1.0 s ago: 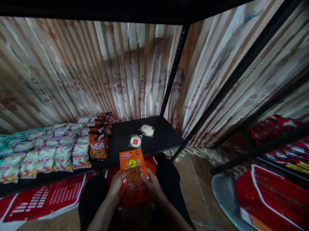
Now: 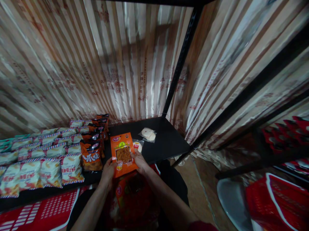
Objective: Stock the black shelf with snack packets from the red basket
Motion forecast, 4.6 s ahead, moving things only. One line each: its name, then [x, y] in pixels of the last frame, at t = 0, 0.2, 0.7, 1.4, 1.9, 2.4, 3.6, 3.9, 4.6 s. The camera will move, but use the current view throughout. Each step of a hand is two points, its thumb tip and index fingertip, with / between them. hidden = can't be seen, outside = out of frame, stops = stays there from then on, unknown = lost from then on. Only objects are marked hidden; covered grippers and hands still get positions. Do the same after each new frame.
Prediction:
orange snack stick packet: [123, 154] [126, 151] [136, 146] [126, 139] [124, 133] [119, 129] [118, 127] stops
left hand: [118, 164]/[116, 157] [121, 162]/[119, 155] [129, 158]/[127, 149] [120, 149]/[117, 143] [120, 145]/[119, 140] [118, 143]/[119, 135] [118, 142]/[117, 133] [118, 142]/[117, 134] [120, 142]/[121, 133]
right hand: [129, 151]/[129, 148] [133, 148]/[132, 146] [141, 145]/[141, 145] [131, 141]/[132, 135] [129, 136]/[130, 130] [125, 132]/[125, 126] stops

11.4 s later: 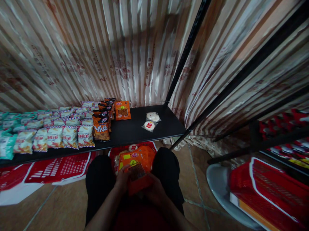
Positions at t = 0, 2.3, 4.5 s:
left hand: [131, 172]/[129, 164] [133, 166]/[135, 164] [132, 168]/[133, 165]
right hand: [146, 173]/[141, 173] [133, 172]/[132, 167] [144, 169]/[145, 171]

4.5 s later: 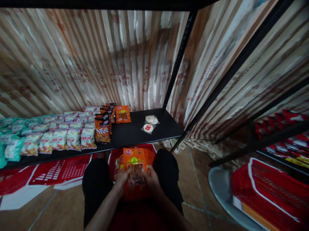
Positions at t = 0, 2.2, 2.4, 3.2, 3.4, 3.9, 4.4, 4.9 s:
orange snack stick packet: [136, 173] [128, 123] [127, 121] [124, 117] stops
right hand: [143, 169]/[144, 171] [135, 125]/[134, 123] [134, 123]/[133, 121] [131, 119]/[131, 117] [131, 119]/[130, 116] stops

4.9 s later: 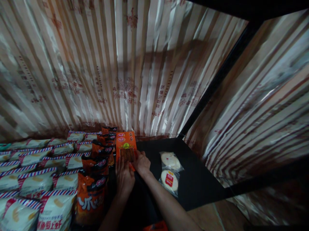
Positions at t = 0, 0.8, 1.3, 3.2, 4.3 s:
orange snack stick packet: [127, 154] [127, 154] [127, 154] [128, 161] [128, 161]
left hand: [128, 168]/[129, 162] [128, 168]/[129, 161] [128, 167]/[128, 161] outside outside
right hand: [135, 156]/[135, 152] [135, 156]/[135, 152] [135, 156]/[135, 152] outside outside

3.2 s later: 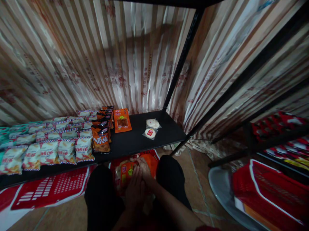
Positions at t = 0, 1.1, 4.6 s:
orange snack packet with yellow label: [127, 172] [132, 172] [138, 177]
left hand: [140, 181]/[140, 169] [130, 189]/[129, 182] unknown
right hand: [137, 163]/[133, 161] [142, 172]/[139, 163] [145, 169]/[140, 173]

